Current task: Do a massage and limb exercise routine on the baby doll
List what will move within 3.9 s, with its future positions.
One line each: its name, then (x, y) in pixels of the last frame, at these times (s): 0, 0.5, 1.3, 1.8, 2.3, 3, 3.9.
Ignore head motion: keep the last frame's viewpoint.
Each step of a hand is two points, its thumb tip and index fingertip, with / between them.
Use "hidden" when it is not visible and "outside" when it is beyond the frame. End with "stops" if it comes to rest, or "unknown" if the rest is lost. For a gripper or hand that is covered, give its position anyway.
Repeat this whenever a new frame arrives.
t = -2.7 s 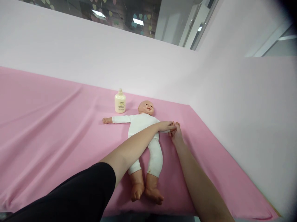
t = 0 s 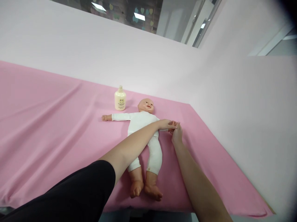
left hand: (178, 128)/(173, 131) (176, 123)/(173, 129) (176, 131)/(174, 129) (176, 125)/(172, 130) (173, 117)/(173, 127) (178, 131)/(173, 129) (172, 130)/(172, 128)

